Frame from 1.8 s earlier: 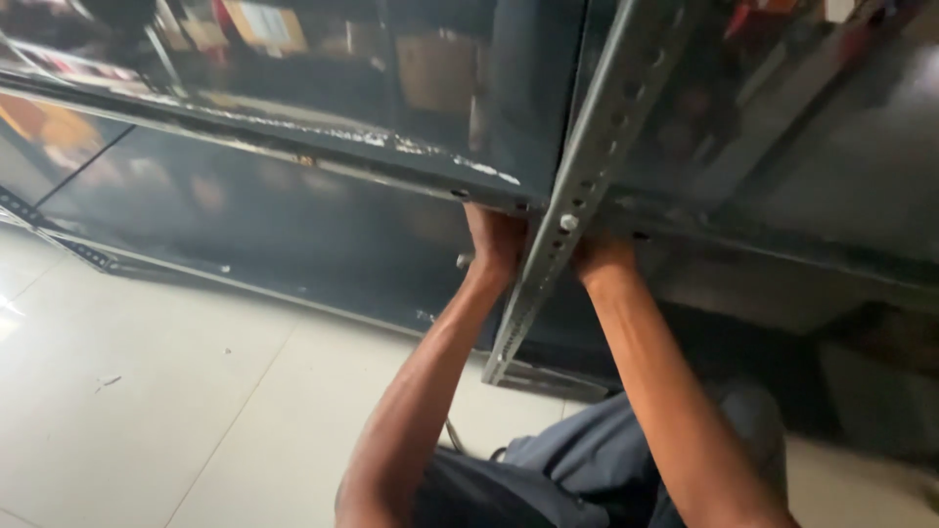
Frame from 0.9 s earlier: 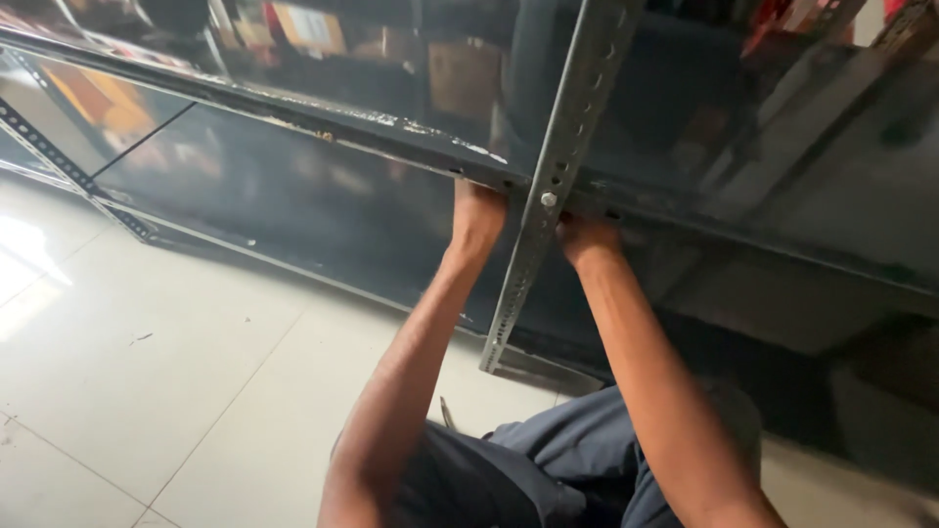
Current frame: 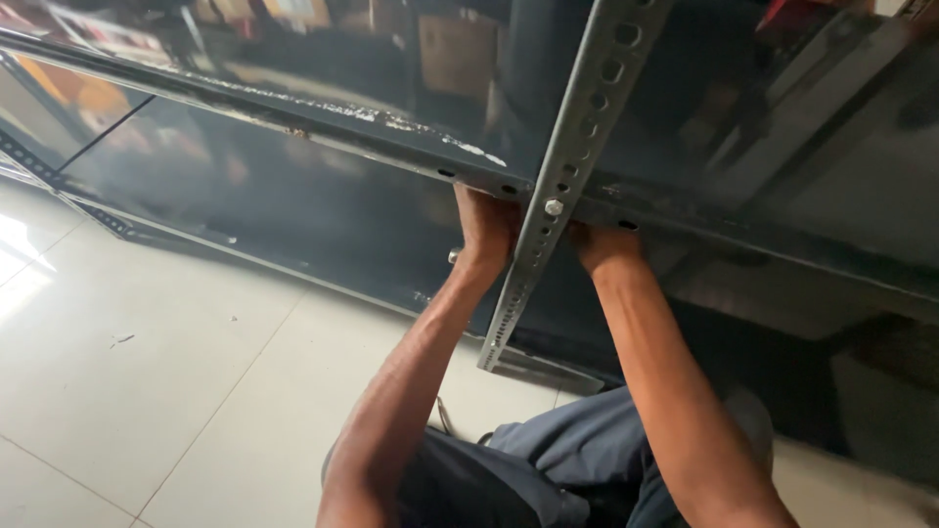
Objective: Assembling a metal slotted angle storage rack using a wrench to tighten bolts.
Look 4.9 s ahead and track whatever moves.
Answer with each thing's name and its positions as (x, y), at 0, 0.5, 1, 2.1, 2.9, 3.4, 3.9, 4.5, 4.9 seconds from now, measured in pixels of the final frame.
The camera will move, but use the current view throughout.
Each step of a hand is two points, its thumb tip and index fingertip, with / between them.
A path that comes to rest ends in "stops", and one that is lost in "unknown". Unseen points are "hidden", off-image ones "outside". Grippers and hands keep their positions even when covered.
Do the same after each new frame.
long double-ended ring spanner: (456, 255) (458, 241) (438, 301) (525, 307) (530, 325) (554, 340) (586, 344) (585, 348) (581, 358)
short open-ended wrench: hidden hidden (550, 283) (578, 283) (565, 270) (560, 285) hidden hidden hidden
left hand: (467, 161)/(497, 168) (515, 177)/(504, 176) (441, 250)/(461, 249) (516, 256)/(542, 275) (538, 278)/(538, 289) (521, 280)/(554, 305) (526, 279)/(570, 291) (524, 286)/(572, 320) (522, 297)/(560, 331)
right hand: (573, 212)/(572, 180) (560, 205)/(562, 184) (551, 232)/(545, 244) (566, 236)/(548, 243) (559, 227)/(556, 217) (558, 229)/(554, 223) (558, 226)/(561, 271) (556, 239)/(559, 249) (557, 240)/(572, 258)

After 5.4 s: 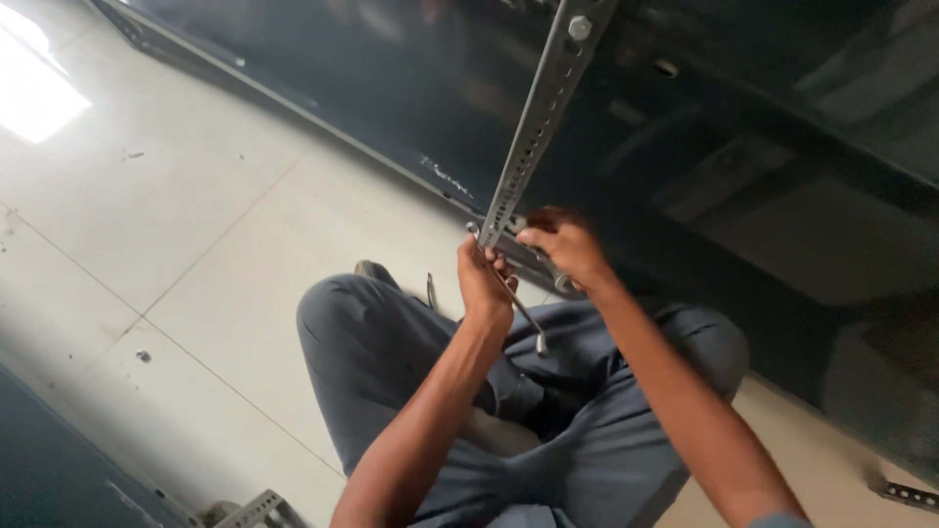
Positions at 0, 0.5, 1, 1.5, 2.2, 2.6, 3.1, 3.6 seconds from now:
long double-ended ring spanner: (509, 292) (488, 295) (483, 292) (480, 297) (459, 288) (452, 292) (472, 297) (479, 307)
short open-ended wrench: (540, 255) (506, 253) (493, 241) (496, 255) (485, 279) (507, 250) (493, 239) (497, 263)
left hand: (466, 237)/(487, 251) (471, 239)/(480, 247) (468, 247)/(471, 248) (470, 245)/(475, 251) (466, 236)/(473, 243) (451, 241)/(459, 243) (466, 247)/(473, 250) (472, 253)/(480, 258)
right hand: (526, 233)/(522, 221) (508, 257)/(503, 259) (490, 247)/(500, 244) (493, 258)/(506, 263) (481, 262)/(481, 272) (517, 242)/(525, 233) (501, 245)/(503, 239) (504, 270)/(513, 274)

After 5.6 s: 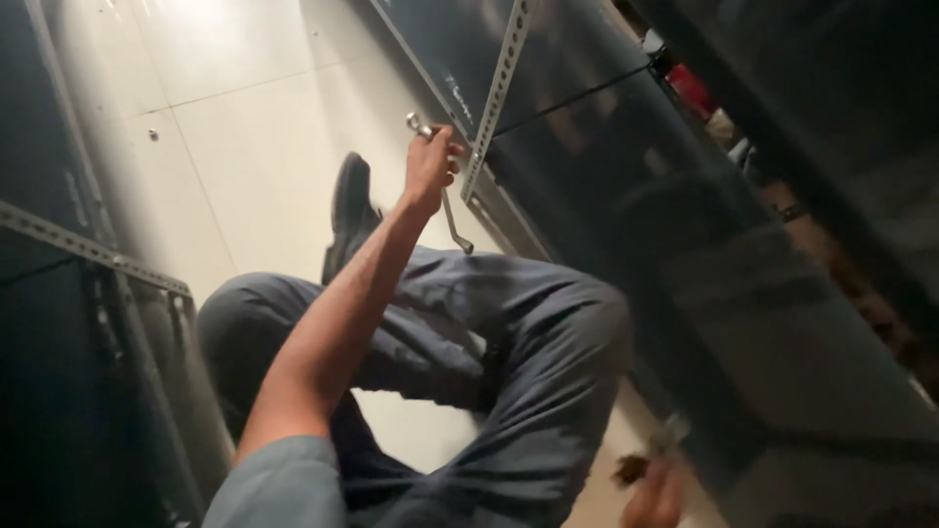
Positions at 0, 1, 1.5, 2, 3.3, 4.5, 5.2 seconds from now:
long double-ended ring spanner: (443, 188) (432, 214) (418, 187) (449, 200) (442, 193) (443, 178) (454, 194)
short open-ended wrench: (668, 437) (449, 199) (441, 176) (473, 190) (477, 172) hidden (475, 221)
left hand: (446, 129)/(452, 131) (445, 164)/(455, 178) (436, 131)/(445, 148) (474, 143)/(481, 162) (466, 148)/(473, 157) (457, 130)/(473, 147) (453, 139)/(467, 154)
right hand: (646, 506)/(649, 486) (472, 218)/(478, 211) (535, 223)/(532, 166) (574, 230)/(580, 206) (480, 182)/(474, 190) (493, 165)/(493, 148) (468, 205)/(471, 206)

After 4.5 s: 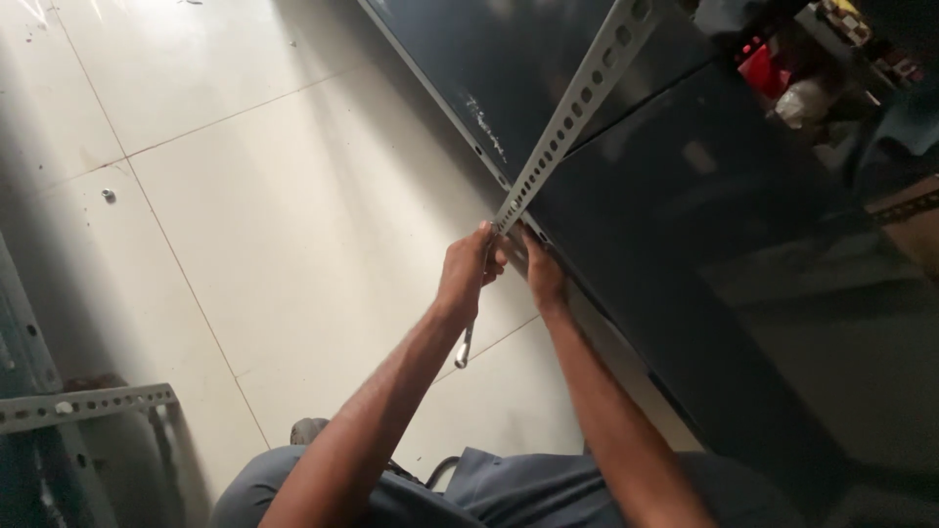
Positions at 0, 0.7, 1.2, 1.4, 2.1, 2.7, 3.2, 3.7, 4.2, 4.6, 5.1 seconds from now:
long double-ended ring spanner: (474, 305) (485, 308) (536, 251) hidden hidden hidden hidden hidden (550, 250) stops
short open-ended wrench: hidden (508, 314) (479, 327) (479, 327) (479, 327) (479, 327) (479, 327) (479, 327) (486, 330) (507, 296) (565, 235)
left hand: (483, 226)/(505, 245) (474, 224)/(493, 239) (493, 224)/(489, 220) (503, 223)/(504, 224) (506, 208)/(509, 225) (510, 210)/(505, 220) (515, 212)/(508, 213) (521, 208)/(513, 215) (510, 224)/(503, 221) (496, 253)/(494, 250) (530, 248)/(530, 218)
right hand: (525, 242)/(522, 218) (496, 290)/(497, 287) (528, 257)/(519, 271) (522, 241)/(508, 255) (529, 235)/(539, 233) (522, 219)/(518, 220) (541, 236)/(560, 222) (534, 232)/(558, 215) (496, 324)/(499, 306) (517, 306)/(519, 299) (566, 228)/(570, 230)

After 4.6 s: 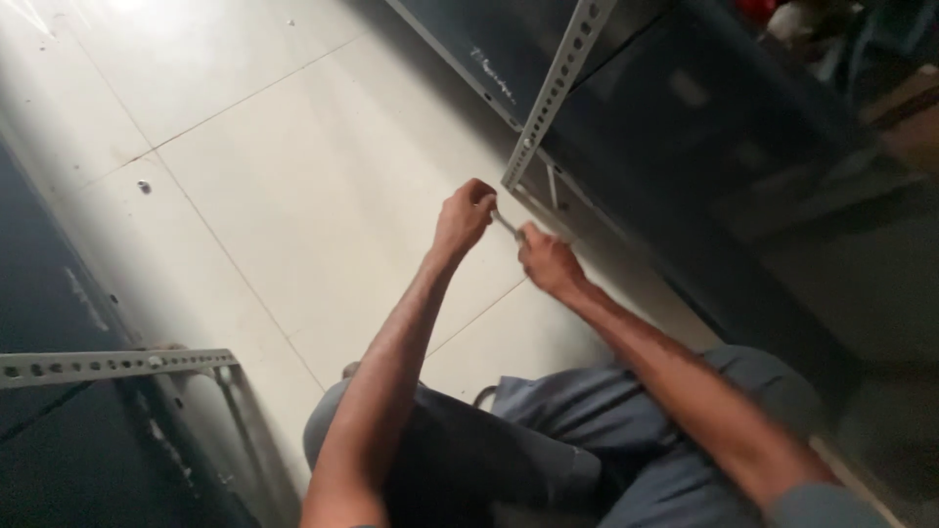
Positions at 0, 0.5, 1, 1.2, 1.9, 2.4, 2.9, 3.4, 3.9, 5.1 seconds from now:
short open-ended wrench: (512, 229) (561, 156) (526, 184) (505, 154) (499, 110) (559, 177) (542, 134) (544, 164) (533, 182) (544, 170)
left hand: (497, 195)/(495, 193) (528, 184)/(526, 158) (530, 188)/(523, 145) (510, 167)/(509, 142) (442, 129)/(458, 121) (520, 173)/(530, 153) (530, 184)/(524, 149) (526, 195)/(524, 144) (532, 193)/(526, 156) (532, 195)/(528, 152)
right hand: (521, 245)/(523, 238) (561, 157)/(565, 160) (524, 199)/(529, 201) (492, 162)/(482, 173) (521, 116)/(500, 98) (560, 188)/(561, 181) (549, 137)/(559, 139) (545, 183)/(556, 182) (538, 190)/(539, 171) (542, 178)/(549, 189)

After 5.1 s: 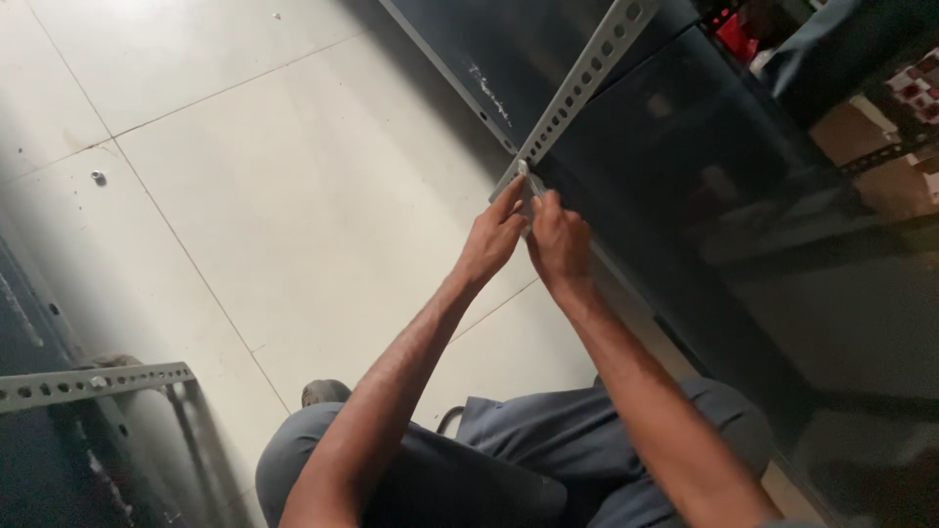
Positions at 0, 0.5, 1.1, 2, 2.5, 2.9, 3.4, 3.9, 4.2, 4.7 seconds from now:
short open-ended wrench: (536, 195) (528, 202) (553, 180) (552, 185) (556, 194) (541, 214) (526, 210) (525, 217) (524, 210) (532, 195)
left hand: (520, 216)/(519, 173) (515, 210)/(515, 178) (529, 223)/(532, 194) (529, 169)/(550, 189) (554, 173)/(550, 187) (539, 189)/(543, 200) (524, 191)/(529, 200) (526, 196)/(531, 208) (529, 190)/(533, 206) (535, 172)/(541, 193)
right hand: (532, 200)/(538, 212) (533, 205)/(532, 204) (548, 193)/(561, 197) (545, 184)/(557, 198) (574, 218)/(560, 220) (558, 185)/(563, 168) (541, 185)/(552, 165) (531, 189)/(541, 171) (529, 189)/(546, 187) (560, 198)/(581, 174)

